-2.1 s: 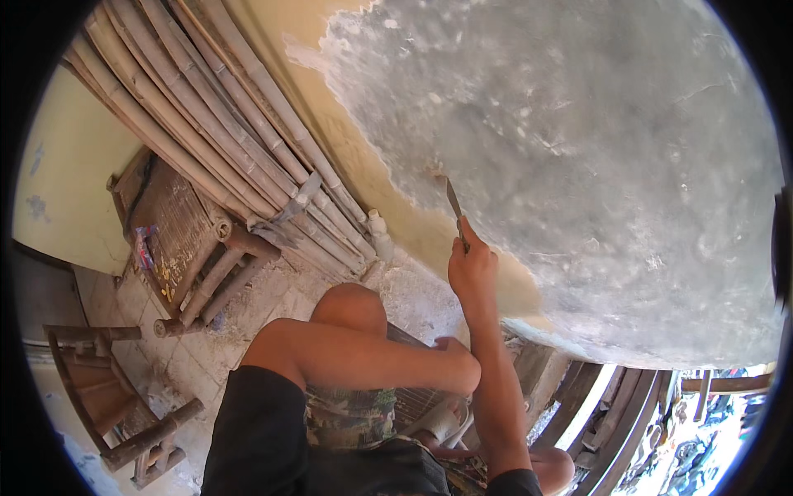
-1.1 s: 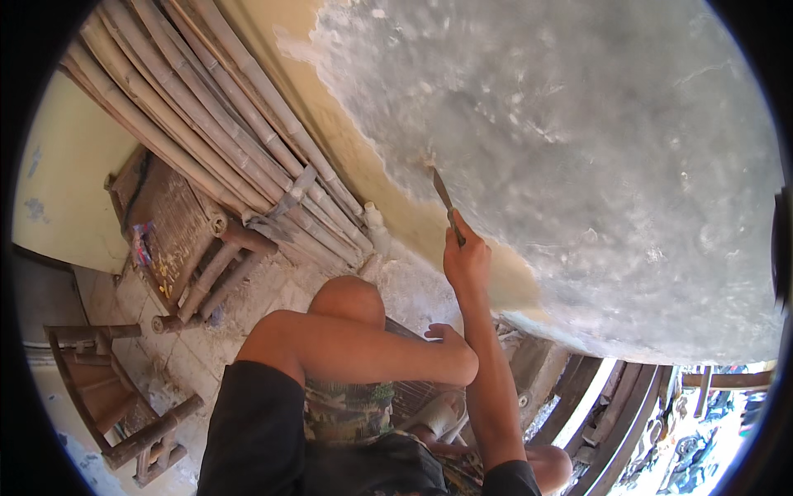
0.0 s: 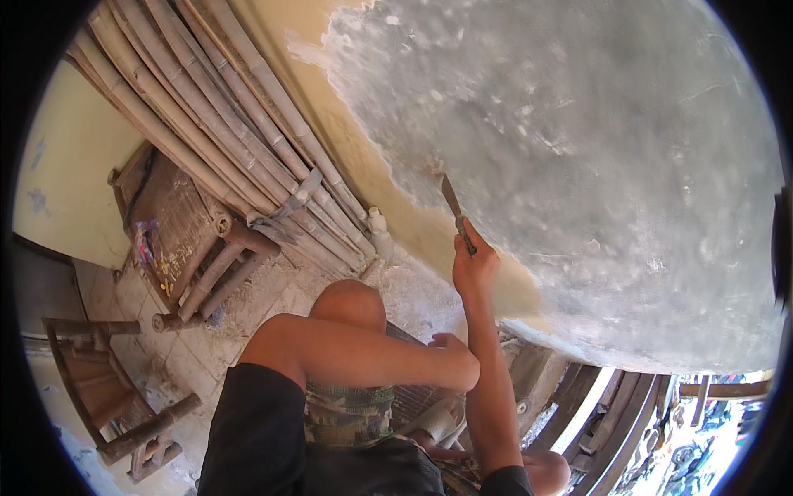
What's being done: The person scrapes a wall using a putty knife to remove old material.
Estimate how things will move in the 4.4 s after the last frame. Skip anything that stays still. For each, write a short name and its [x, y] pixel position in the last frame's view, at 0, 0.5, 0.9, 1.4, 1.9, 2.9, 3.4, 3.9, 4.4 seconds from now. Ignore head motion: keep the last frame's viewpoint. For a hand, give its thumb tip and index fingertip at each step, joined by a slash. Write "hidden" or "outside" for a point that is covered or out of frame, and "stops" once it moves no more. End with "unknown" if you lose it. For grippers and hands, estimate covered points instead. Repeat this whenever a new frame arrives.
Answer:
metal putty knife: [457, 213] [450, 211] [452, 209] [449, 208] [449, 208] [441, 201] [453, 202] [447, 199] [446, 198]
left hand: [431, 385]/[433, 366] [421, 386]/[427, 367] [431, 394]/[430, 377] [423, 392]/[426, 376] [425, 390]/[428, 376] [425, 395]/[428, 379] [427, 395]/[430, 381] [449, 391]/[461, 390] [470, 388]/[477, 388]

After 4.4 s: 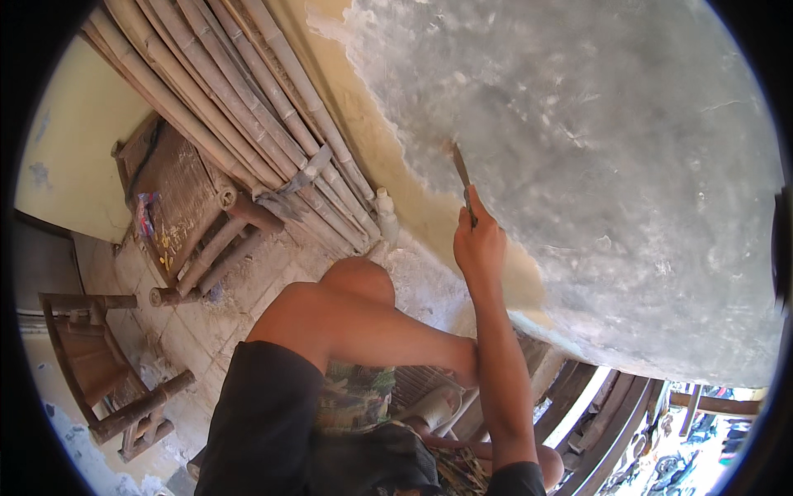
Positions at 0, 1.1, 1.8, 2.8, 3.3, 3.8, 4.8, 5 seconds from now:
metal putty knife: [466, 184] [469, 168] [475, 182] [481, 194] [475, 194] [477, 198] stops
left hand: [472, 379]/[478, 379] [482, 379]/[491, 377] [477, 382]/[488, 379] [482, 381]/[489, 377] [484, 378]/[494, 378] [474, 386]/[482, 388] [469, 378]/[491, 377] [473, 381]/[495, 381]
right hand: [467, 213]/[474, 193] [473, 199]/[483, 177] [476, 209]/[485, 192] [480, 216]/[488, 197] [473, 214]/[481, 195] [476, 216]/[484, 200] [477, 222]/[484, 206] [480, 223]/[488, 207]

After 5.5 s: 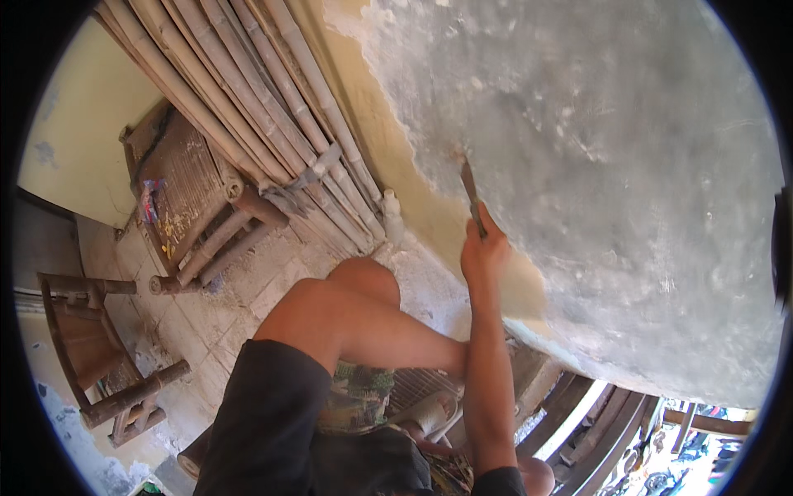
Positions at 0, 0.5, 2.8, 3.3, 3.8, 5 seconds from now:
left hand: [477, 383]/[491, 383] [482, 381]/[492, 383] [463, 385]/[472, 385] [469, 386]/[477, 385] [480, 381]/[489, 380] [473, 381]/[482, 383]

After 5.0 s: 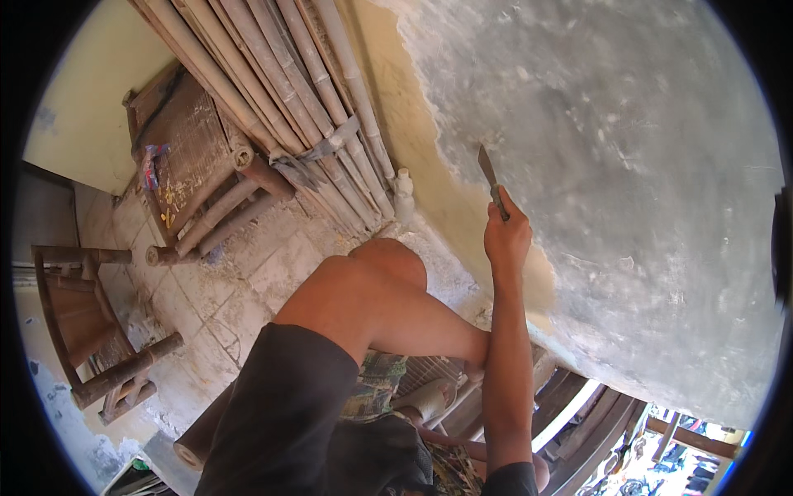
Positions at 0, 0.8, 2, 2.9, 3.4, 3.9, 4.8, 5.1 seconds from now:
metal putty knife: [493, 184] [486, 212] [483, 188] [479, 189] [478, 187] [477, 186] [476, 190] [473, 182]
left hand: [477, 376]/[485, 377] [478, 430]/[483, 421] [462, 344]/[458, 323] [435, 321]/[429, 302] [441, 318]/[434, 299] stops
right hand: [501, 214]/[512, 197] [492, 239]/[490, 227] [474, 215]/[485, 190] [468, 212]/[478, 187] stops

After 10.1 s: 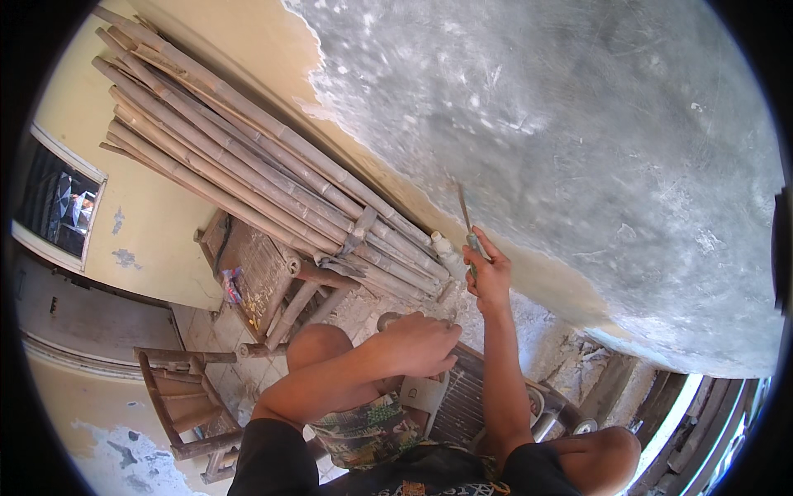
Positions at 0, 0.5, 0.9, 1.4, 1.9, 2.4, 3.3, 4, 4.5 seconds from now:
metal putty knife: [470, 228] [462, 222] [458, 219] [464, 233] [462, 226] [468, 223] [465, 224] stops

